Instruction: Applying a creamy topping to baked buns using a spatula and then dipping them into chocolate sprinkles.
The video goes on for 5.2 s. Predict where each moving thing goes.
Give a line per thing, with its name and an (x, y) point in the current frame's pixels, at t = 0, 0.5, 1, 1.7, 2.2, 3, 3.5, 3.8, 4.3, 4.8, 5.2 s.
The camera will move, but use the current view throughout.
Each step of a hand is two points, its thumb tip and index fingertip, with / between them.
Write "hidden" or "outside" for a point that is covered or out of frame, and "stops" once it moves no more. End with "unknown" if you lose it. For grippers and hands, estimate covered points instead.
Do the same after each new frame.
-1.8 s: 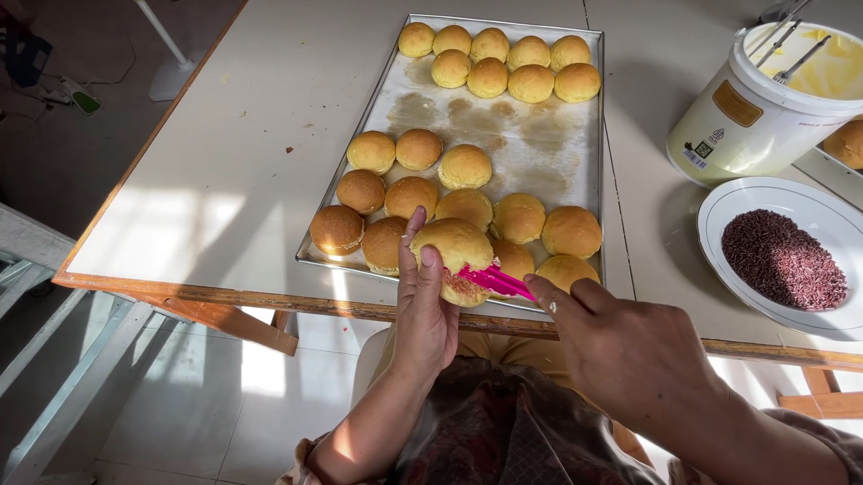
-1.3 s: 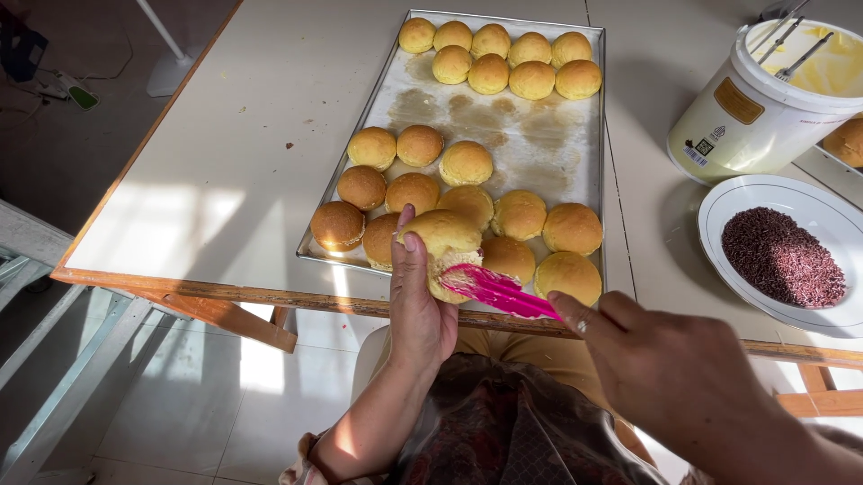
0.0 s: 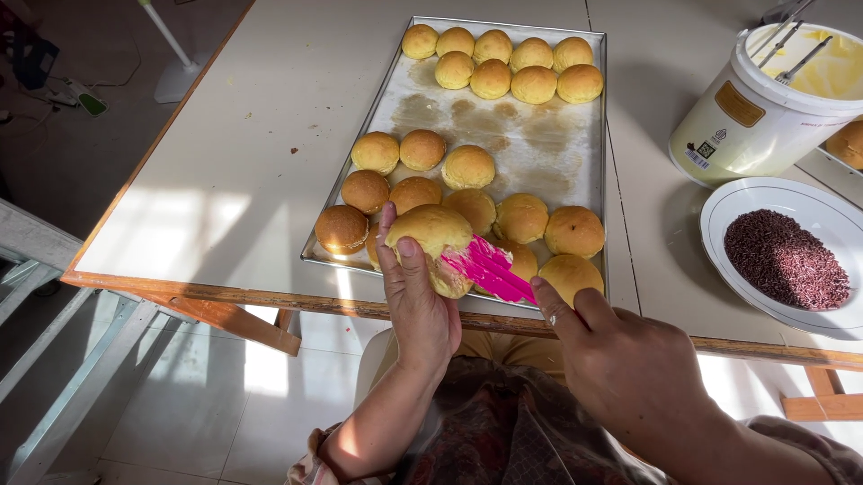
pink spatula: (502, 278) (507, 306) (679, 217) (678, 206) (673, 213) (668, 224) outside (811, 73) outside outside (772, 179)
golden sliced bun: (431, 245) (417, 242) (411, 221) (532, 177) (527, 181) (528, 170) stops
golden sliced bun: (454, 70) (454, 70) (454, 70) (454, 70) (454, 70) (466, 59) (495, 40) (538, 54) (560, 97) (670, 116) (667, 147)
left hand: (398, 245)/(387, 206) (381, 243)/(369, 207) (391, 188)/(387, 170) (559, 154)/(555, 144) (559, 180)/(555, 161) (490, 80)/(467, 41) (511, 33)/(499, 27) (554, 26)/(530, 47) (562, 68)/(571, 79) (666, 68)/(630, 91) (638, 109)/(671, 115)
right hand: (587, 341)/(540, 287) (591, 359)/(550, 311) (708, 281)/(712, 247) (680, 258)/(687, 237) (675, 265)/(683, 248) (670, 266)/(681, 254) outside (859, 65)/(862, 60) outside outside outside/(844, 192)

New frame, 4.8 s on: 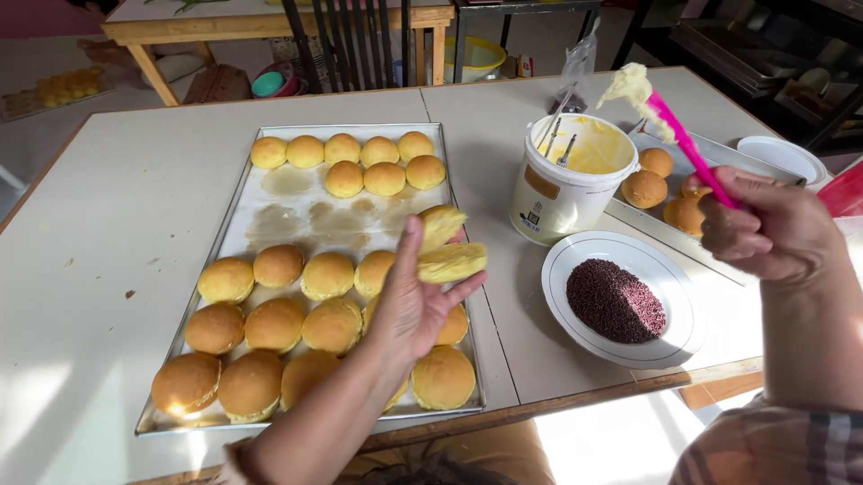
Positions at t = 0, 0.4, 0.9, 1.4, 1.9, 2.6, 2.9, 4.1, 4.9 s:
pink spatula: (670, 128) (557, 266) (461, 338) (463, 380) (445, 388) (465, 386) (462, 397) (571, 317) (562, 313)
golden sliced bun: (446, 245) (450, 274) (424, 325) (402, 341) (386, 348) (389, 350) (377, 344) (449, 266) (437, 274)
left hand: (412, 224)/(422, 216) (405, 256)/(453, 239) (370, 313)/(397, 273) (366, 343)/(375, 294) (356, 360)/(353, 302) (364, 365)/(354, 305) (350, 352)/(342, 300) (464, 256)/(441, 241) (369, 195)/(350, 163)
right hand: (722, 178)/(696, 192) (634, 286)/(606, 270) (552, 360)/(508, 332) (548, 402)/(516, 365) (529, 405)/(495, 387) (549, 410)/(523, 379) (564, 425)/(523, 404) (623, 373)/(617, 344) (608, 364)/(604, 340)

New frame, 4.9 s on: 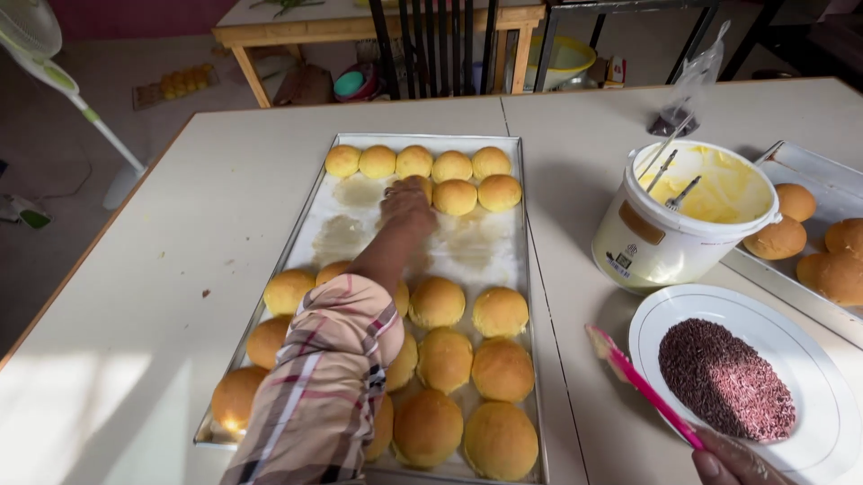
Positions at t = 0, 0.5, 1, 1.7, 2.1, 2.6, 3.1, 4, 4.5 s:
pink spatula: (642, 387) (619, 400) (590, 424) outside outside outside outside outside outside
golden sliced bun: (417, 189) (417, 189) (412, 192) (373, 478) outside outside outside outside outside
left hand: (431, 217)/(415, 182) (429, 208)/(406, 179) (422, 190)/(395, 170) (365, 445)/(394, 403) (333, 460)/(365, 402) (314, 471)/(328, 416) (311, 464)/(307, 417) (267, 476)/(283, 417) (252, 467)/(271, 409)
right hand: (698, 464)/(695, 432) (765, 434)/(770, 441) unknown

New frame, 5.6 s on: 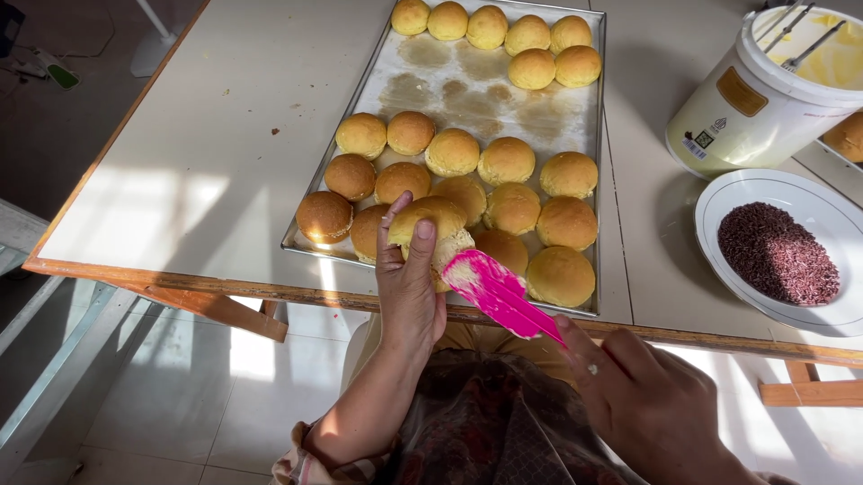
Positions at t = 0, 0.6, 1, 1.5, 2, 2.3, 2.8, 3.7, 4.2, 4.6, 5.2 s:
pink spatula: (506, 299) (557, 281) (537, 325) (474, 312) (535, 311) (694, 257) (754, 179) (836, 73) outside outside outside
golden sliced bun: (431, 237) (439, 258) (435, 249) (440, 254) (406, 236) (379, 143) (406, 85) (394, 98) stops
golden sliced bun: (531, 69) (531, 69) (531, 69) (531, 69) (531, 69) (531, 69) (531, 69) (531, 69) (541, 72) (544, 68) (576, 71)
left hand: (423, 223)/(406, 196) (409, 253)/(437, 203) (416, 240)/(424, 194) (408, 222)/(409, 200) (382, 203)/(373, 184) (389, 105)/(366, 95) (428, 53)/(397, 50) (540, 73)/(516, 17) (557, 80)/(531, 32) (563, 62)/(533, 35) (580, 34)/(588, 35)
right hand: (574, 354)/(564, 325) (618, 320)/(599, 290) (616, 365)/(585, 326) (537, 360)/(511, 328) (626, 375)/(594, 331) (768, 333)/(758, 289) unknown

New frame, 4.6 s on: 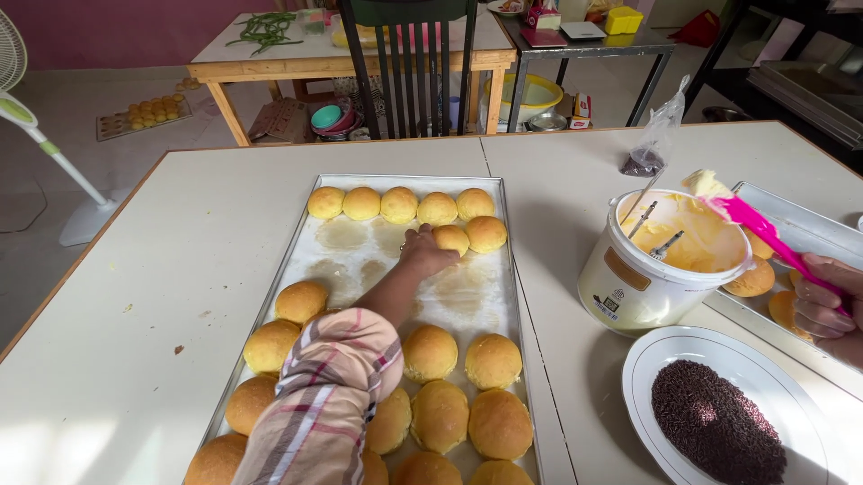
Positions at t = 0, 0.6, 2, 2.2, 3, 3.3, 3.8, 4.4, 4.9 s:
pink spatula: (752, 221) (792, 219) outside outside outside outside outside outside outside
golden sliced bun: (449, 241) (458, 300) outside outside outside outside outside outside outside
left hand: (458, 254)/(429, 227) (428, 332)/(448, 302) outside outside outside outside outside outside outside/(336, 480)
right hand: (799, 260)/(808, 280) (836, 291)/(810, 285) outside outside outside outside outside outside outside

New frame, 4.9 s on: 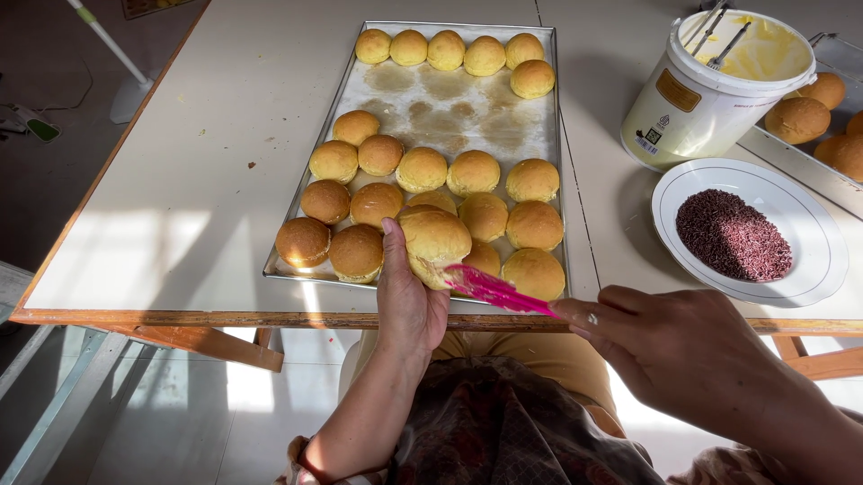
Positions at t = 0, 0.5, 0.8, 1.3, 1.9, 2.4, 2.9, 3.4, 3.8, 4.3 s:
pink spatula: (507, 295) (506, 294) (607, 261) (636, 146) (617, 154) (658, 140) (659, 154) (746, 110) (770, 108) (641, 182)
golden sliced bun: (434, 245) (433, 246) (396, 216) (405, 110) (403, 123) stops
golden sliced bun: (533, 78) (533, 78) (533, 78) (533, 78) (533, 78) (533, 78) (548, 68) (587, 49) (591, 226) (539, 261)
left hand: (385, 224)/(410, 203) (381, 222)/(413, 204) (371, 181)/(380, 177) (414, 77)/(378, 74) (412, 92)/(400, 106) (441, 93)/(437, 84) (570, 79)/(530, 62) (603, 45)/(584, 38) (592, 197)/(578, 189) (528, 243)/(518, 220)
right hand: (588, 330)/(557, 305) (596, 327)/(560, 297) (715, 303)/(685, 272) (663, 204)/(658, 180) (645, 207)/(638, 189) (672, 202)/(668, 183) (675, 216)/(672, 194) (726, 185)/(712, 168) (713, 208)/(700, 181) (637, 278)/(636, 242)

